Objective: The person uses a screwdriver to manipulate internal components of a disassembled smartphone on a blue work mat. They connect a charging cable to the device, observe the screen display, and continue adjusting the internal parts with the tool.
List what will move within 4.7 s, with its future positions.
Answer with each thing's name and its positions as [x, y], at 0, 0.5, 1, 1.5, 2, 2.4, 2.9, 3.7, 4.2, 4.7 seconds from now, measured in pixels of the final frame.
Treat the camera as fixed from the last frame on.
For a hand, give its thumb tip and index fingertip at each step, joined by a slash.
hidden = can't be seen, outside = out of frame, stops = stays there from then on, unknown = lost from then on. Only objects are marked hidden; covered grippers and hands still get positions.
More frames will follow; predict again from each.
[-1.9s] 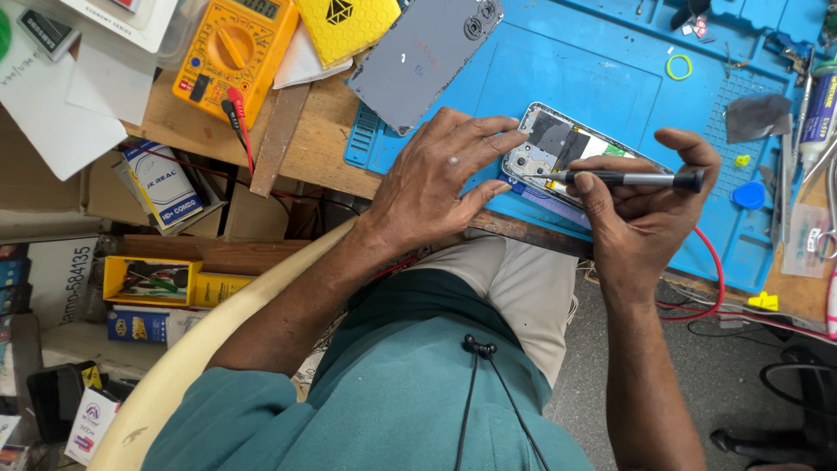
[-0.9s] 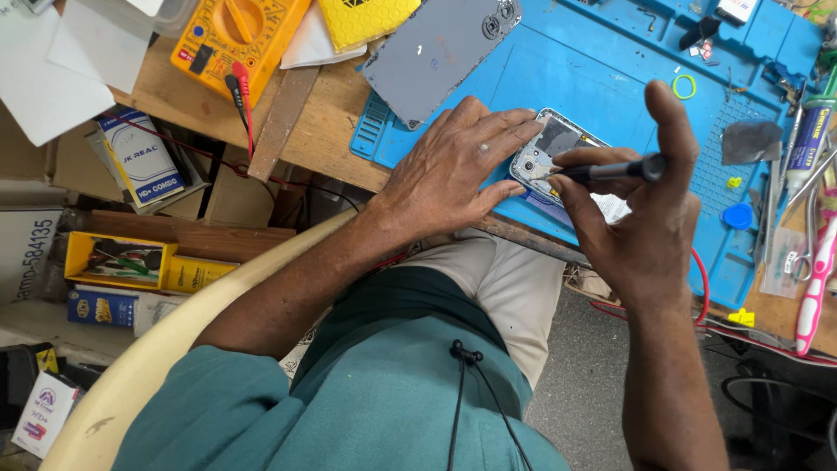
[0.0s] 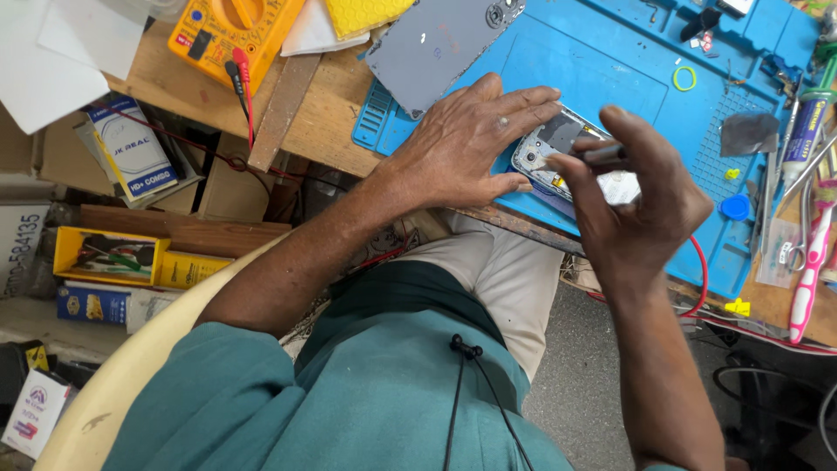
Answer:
black and silver precision screwdriver: [598, 154] [599, 155] [598, 163] [607, 158] [617, 152] [608, 159] [603, 159] [740, 298] stops
smartphone with back cover removed: [575, 150] [574, 151] [577, 150] [577, 146] [583, 145] [582, 146] [581, 150] [636, 177] [643, 177] [634, 170]
left hand: [519, 192]/[555, 102] [519, 191]/[559, 91] [522, 188]/[558, 57] [525, 182]/[561, 66] [524, 180]/[565, 71] [523, 182]/[565, 76] [522, 182]/[562, 80] [541, 176]/[554, 168] [552, 166]/[550, 153] [523, 156]/[558, 146]
right hand: [550, 160]/[608, 118] [560, 160]/[607, 108] [562, 170]/[610, 123] [563, 162]/[611, 118] [563, 158]/[629, 113] [568, 167]/[626, 118] [560, 165]/[615, 125] [718, 287]/[836, 306] [714, 298]/[820, 307] [715, 291]/[791, 293]

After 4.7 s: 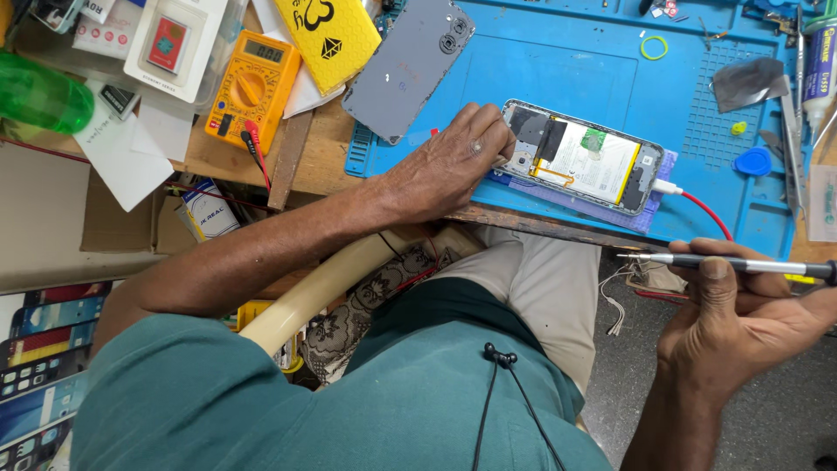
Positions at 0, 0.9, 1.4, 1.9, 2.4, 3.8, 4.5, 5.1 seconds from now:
black and silver precision screwdriver: [732, 264] [696, 126] stops
smartphone with back cover removed: [578, 157] [578, 164] [633, 170] [669, 231] [682, 222] [699, 313] [674, 317] [662, 315]
red charging cable with white plug: [711, 213] hidden hidden [639, 363] [617, 365] [619, 329] [612, 326] [611, 325]
left hand: [476, 166]/[500, 151] [509, 181]/[530, 109] [514, 106]/[612, 97] [619, 142]/[768, 211] [669, 116]/[787, 206] [681, 321]/[713, 300] [667, 320]/[681, 300] [623, 303]/[639, 292]
right hand: [712, 261]/[808, 250] [626, 212]/[647, 164] [667, 240]/[668, 210] [672, 287]/[664, 257] [658, 294]/[659, 266] [711, 319]/[736, 299] [687, 314]/[708, 294] [695, 319]/[713, 306]

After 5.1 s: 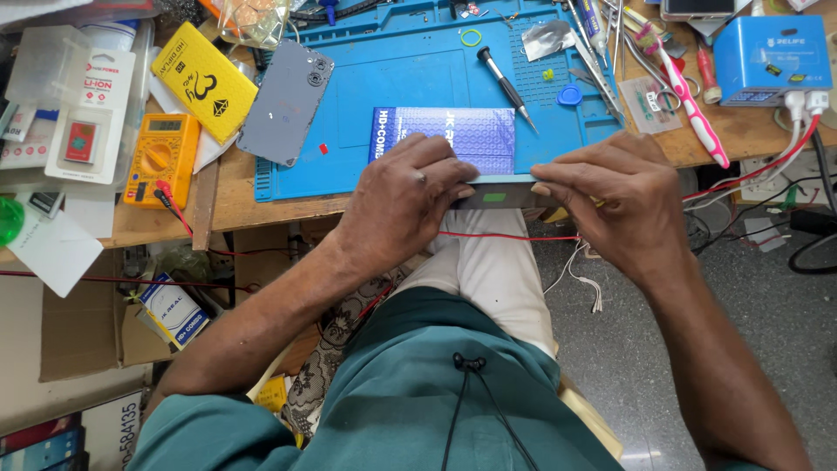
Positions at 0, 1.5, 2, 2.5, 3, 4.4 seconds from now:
smartphone with back cover removed: [501, 191] [508, 187] [481, 122] [467, 107] [484, 111] [505, 129]
red charging cable with white plug: [504, 235] [517, 304] [610, 259] [571, 214] [562, 204] [537, 250]
left hand: [466, 192]/[471, 178] [454, 171]/[449, 138] [454, 117]/[456, 99] [456, 100]/[456, 80] [453, 95]/[454, 82] [447, 77]/[459, 66]
right hand: [533, 189]/[530, 168] [532, 214]/[547, 175] [502, 132]/[504, 104] [485, 102]/[485, 88] [509, 110]/[512, 85] [550, 194]/[552, 174]

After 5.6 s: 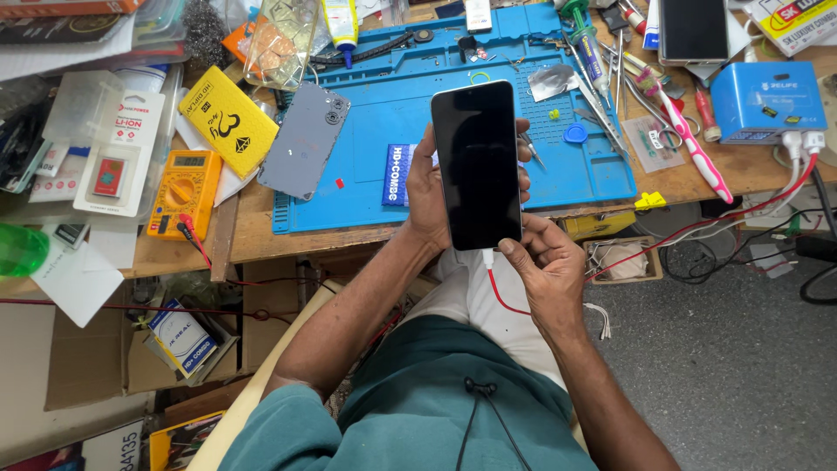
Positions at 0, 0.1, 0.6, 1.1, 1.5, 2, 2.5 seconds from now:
smartphone with back cover removed: [477, 166] [476, 166] [477, 161] [476, 168] [516, 183] [446, 175] [460, 162]
red charging cable with white plug: [502, 301] [502, 301] [501, 297] [503, 300] [532, 306] [544, 237] [558, 156]
left hand: [427, 125]/[522, 123] [427, 123]/[522, 124] [423, 118]/[516, 127] [426, 130]/[508, 133] [462, 156]/[528, 150] [373, 183]/[459, 139] [327, 144]/[388, 124]
right hand: [502, 241]/[509, 216] [502, 243]/[511, 216] [562, 263]/[575, 245] [567, 267]/[578, 252] [574, 262]/[563, 243] [511, 279]/[513, 240] [564, 162]/[559, 158]

